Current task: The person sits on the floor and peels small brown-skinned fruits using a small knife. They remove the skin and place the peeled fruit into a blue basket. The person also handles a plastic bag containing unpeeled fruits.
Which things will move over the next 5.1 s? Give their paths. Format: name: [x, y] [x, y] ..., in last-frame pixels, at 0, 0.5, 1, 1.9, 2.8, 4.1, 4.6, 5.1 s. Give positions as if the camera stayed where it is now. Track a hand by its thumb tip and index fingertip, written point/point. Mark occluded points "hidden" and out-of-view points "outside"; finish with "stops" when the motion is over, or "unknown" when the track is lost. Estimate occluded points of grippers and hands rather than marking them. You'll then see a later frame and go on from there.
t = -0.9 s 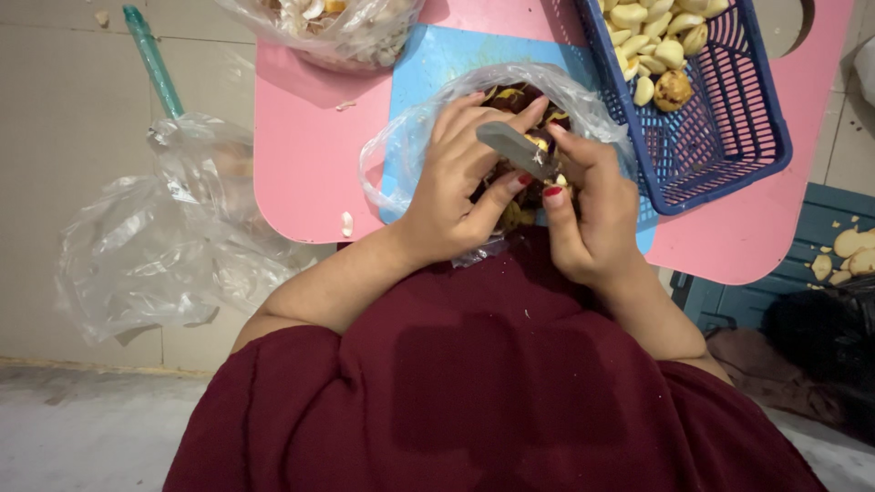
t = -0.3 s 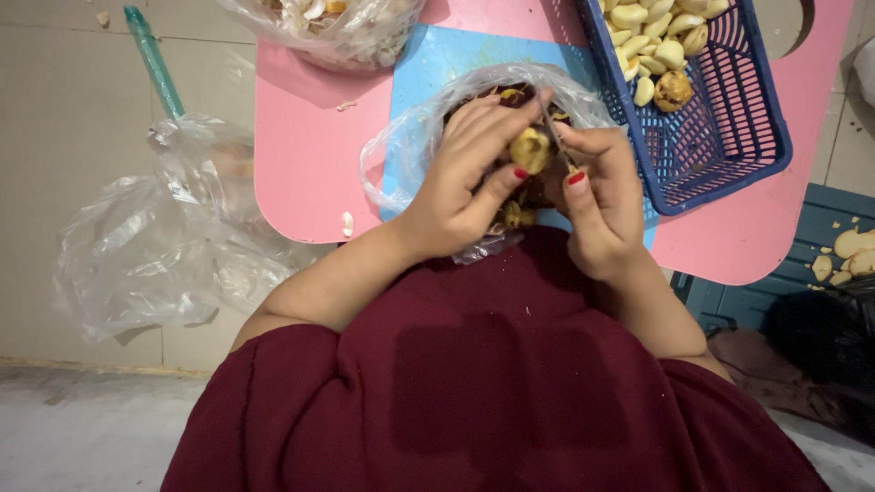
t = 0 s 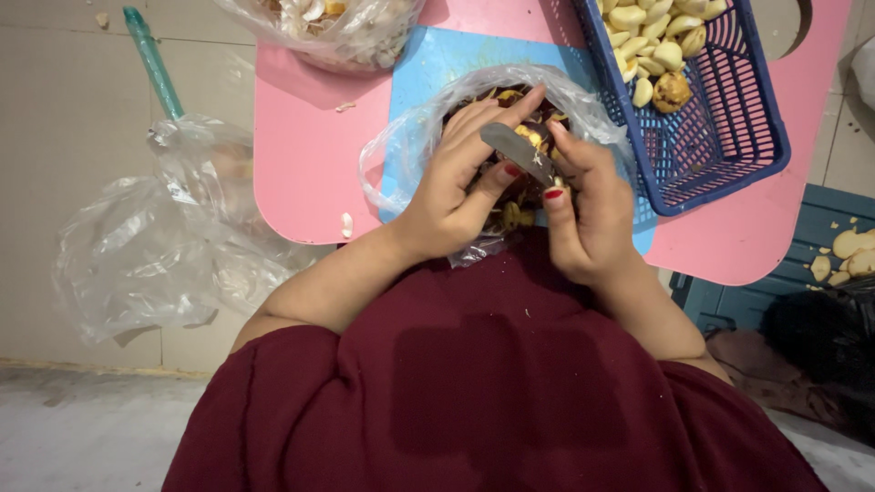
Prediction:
small knife: [528, 156] [530, 143] [537, 131] [564, 122] [523, 156] [533, 161] [541, 164] [543, 153]
small brown-skinned fruit: [533, 139] [520, 150] [527, 151] [522, 139] [529, 139] [538, 149] [539, 150] [538, 162]
left hand: [521, 168]/[529, 101] [523, 170]/[529, 100] [531, 171]/[532, 112] [511, 161]/[519, 115] [509, 163]/[518, 129] [522, 183]/[531, 152] [525, 188]/[531, 163] [527, 186]/[531, 159]
right hand: [553, 184]/[562, 131] [548, 178]/[561, 134] [553, 170]/[558, 137] [582, 165]/[564, 126] [551, 184]/[555, 121] [558, 186]/[555, 144] stops

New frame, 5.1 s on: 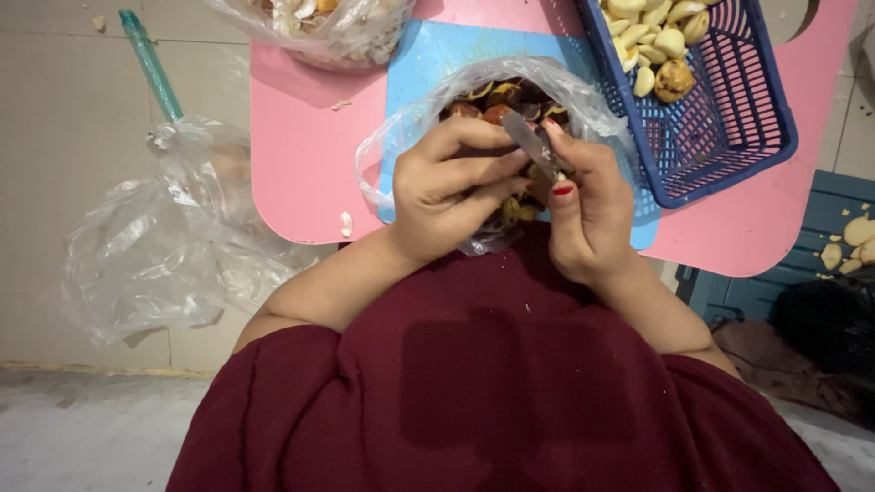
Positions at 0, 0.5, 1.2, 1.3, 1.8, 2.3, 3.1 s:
small knife: [537, 149] [562, 144] [522, 156] [523, 157] [543, 135] [560, 138] [525, 159]
small brown-skinned fruit: [532, 159] [535, 147] [529, 147] [531, 148] [528, 150] [509, 126] [498, 135]
left hand: [522, 183]/[524, 156] [516, 175]/[520, 133] [520, 190]/[522, 155] [520, 190]/[523, 156] [514, 175]/[515, 133] [501, 157]/[498, 104] [495, 161]/[496, 94]
right hand: [558, 183]/[558, 135] [572, 180]/[570, 130] [548, 185]/[545, 133] [551, 186]/[546, 135] [568, 169]/[558, 132] [578, 174]/[561, 119] [557, 197]/[552, 136]

